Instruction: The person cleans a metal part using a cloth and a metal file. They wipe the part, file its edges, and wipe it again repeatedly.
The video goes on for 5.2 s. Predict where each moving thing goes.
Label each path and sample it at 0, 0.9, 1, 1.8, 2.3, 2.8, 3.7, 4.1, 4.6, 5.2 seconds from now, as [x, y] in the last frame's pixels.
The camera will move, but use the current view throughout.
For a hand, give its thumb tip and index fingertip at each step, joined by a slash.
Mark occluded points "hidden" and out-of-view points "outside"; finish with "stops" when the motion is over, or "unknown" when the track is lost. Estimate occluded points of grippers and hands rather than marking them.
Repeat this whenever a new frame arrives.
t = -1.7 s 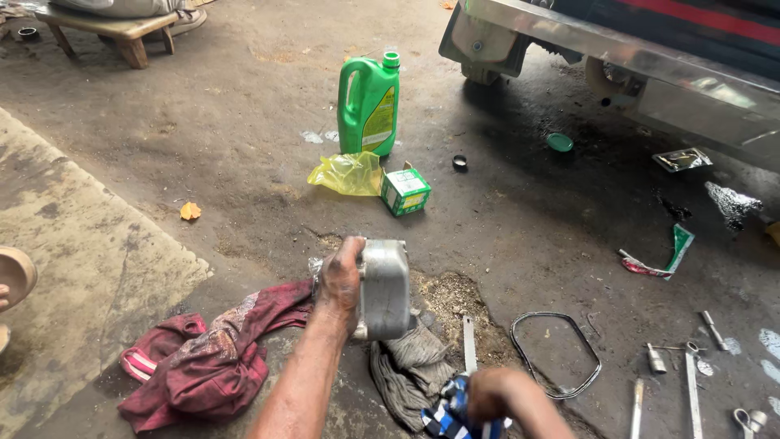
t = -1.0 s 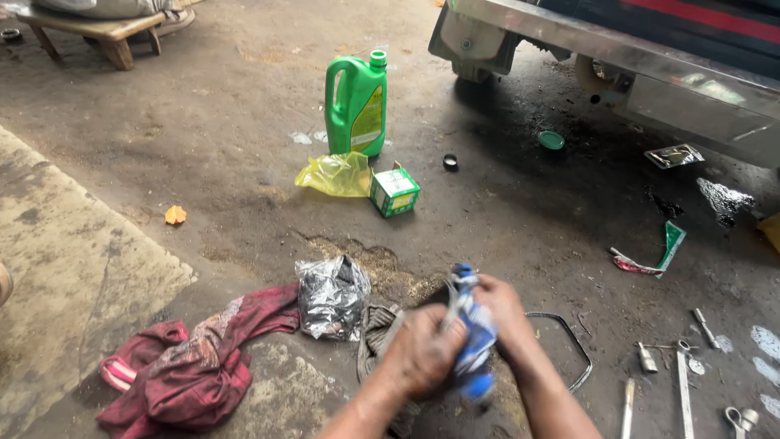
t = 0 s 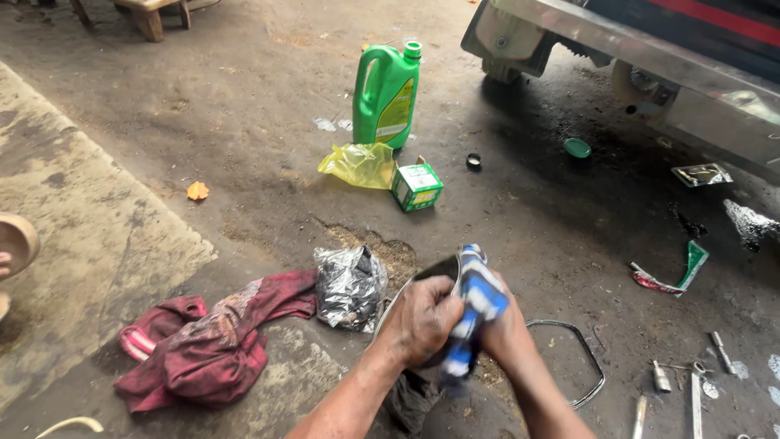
silver metal engine cover: [429, 299] [454, 322] [442, 316] [377, 298] [391, 318] [403, 327] [415, 328] [419, 327] [420, 322] [411, 318]
blue striped cloth: [473, 311] [506, 297] [478, 292] [397, 312] outside stops
flat metal file: [452, 353] [452, 353] [452, 353] [452, 353] [452, 353] [493, 393] [422, 335] [414, 347] [422, 331] [415, 322]
left hand: [459, 300]/[453, 310] [467, 323]/[464, 336] [448, 304]/[450, 320] [368, 262]/[390, 271] [374, 257]/[389, 268] [389, 265]/[398, 281] [393, 288]/[407, 303] [397, 290]/[410, 307] [399, 281]/[412, 299] [383, 270]/[402, 282]
right hand: [461, 303]/[467, 271] [477, 294]/[476, 294] [464, 305]/[467, 301] [410, 381]/[393, 352] [446, 394]/[438, 392] [486, 376]/[480, 359] [430, 322]/[426, 299] [431, 323]/[429, 293] [434, 314]/[433, 280] [420, 323]/[422, 282]

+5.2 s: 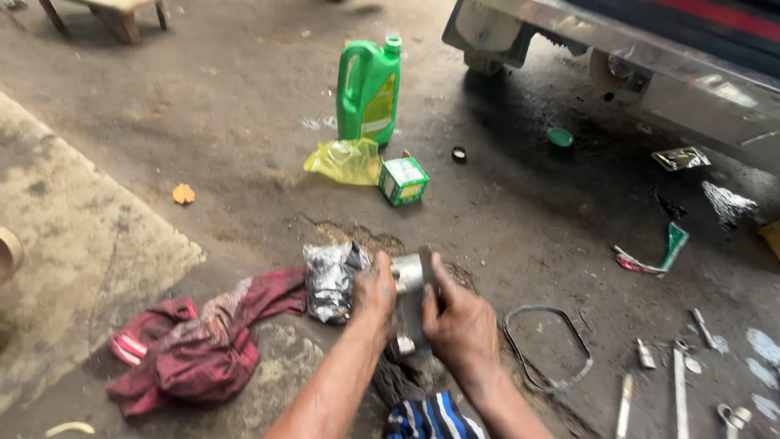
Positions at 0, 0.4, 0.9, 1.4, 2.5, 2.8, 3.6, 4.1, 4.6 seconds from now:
silver metal engine cover: [411, 304] [405, 303] [411, 305] [399, 297] [398, 293] [401, 291] [409, 297] [416, 325] [414, 325]
flat metal file: [431, 283] [429, 291] [443, 301] [402, 312] [394, 310] [397, 307] [407, 312] [437, 298] [438, 303]
left hand: [383, 258]/[401, 270] [374, 254]/[394, 264] [376, 253]/[393, 266] [360, 250]/[376, 259] [354, 247]/[371, 254] [360, 250]/[377, 262] [371, 257]/[390, 268] [404, 271]/[412, 290] [400, 270]/[412, 281]
right hand: [421, 307]/[423, 267] [421, 308]/[426, 269] [447, 299]/[458, 256] [414, 323]/[406, 291] [404, 323]/[396, 287] [401, 319]/[405, 292] [407, 318]/[412, 300] [429, 300]/[433, 279] [428, 307]/[432, 281]

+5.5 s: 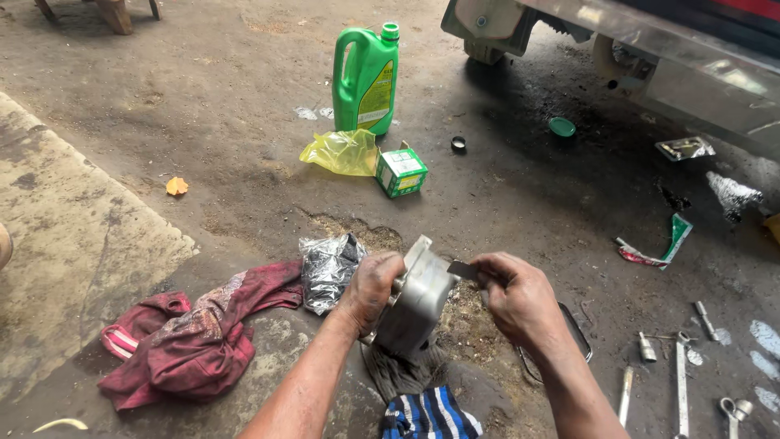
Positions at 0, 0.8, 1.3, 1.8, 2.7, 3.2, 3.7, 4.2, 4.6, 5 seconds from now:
silver metal engine cover: [411, 301] [404, 314] [406, 314] [409, 313] [406, 312] [405, 316] [419, 309] [424, 311] stops
flat metal file: [473, 274] [443, 282] [441, 280] [451, 277] hidden hidden [438, 318] [430, 329] [442, 311] [439, 317]
left hand: [400, 263]/[395, 279] [401, 272]/[407, 285] [400, 270]/[408, 285] [400, 270]/[407, 283] [400, 272]/[403, 286] [402, 272]/[404, 288] [425, 273]/[419, 298] [425, 276]/[416, 298] stops
right hand: [488, 275]/[473, 263] [427, 295]/[417, 270] [433, 289]/[423, 270] [433, 290]/[426, 270] [433, 284]/[427, 265] [441, 298]/[426, 268] [447, 288]/[457, 272] [439, 294]/[449, 286] [449, 290]/[459, 278] [441, 296]/[454, 282]

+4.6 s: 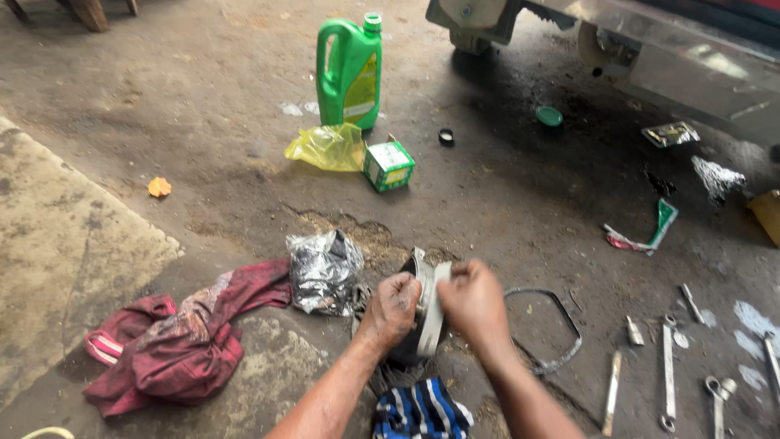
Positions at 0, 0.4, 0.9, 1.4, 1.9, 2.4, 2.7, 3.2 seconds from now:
flat metal file: [434, 310] [431, 316] [462, 261] [482, 279] [481, 280] [482, 291] [480, 286] [490, 292]
right hand: [440, 289]/[450, 276] [432, 295]/[446, 280] [471, 269]/[452, 254] [442, 269]/[437, 255] [433, 271]/[434, 262] [436, 271]/[441, 262] [433, 276]/[434, 267] [441, 275]/[443, 267]

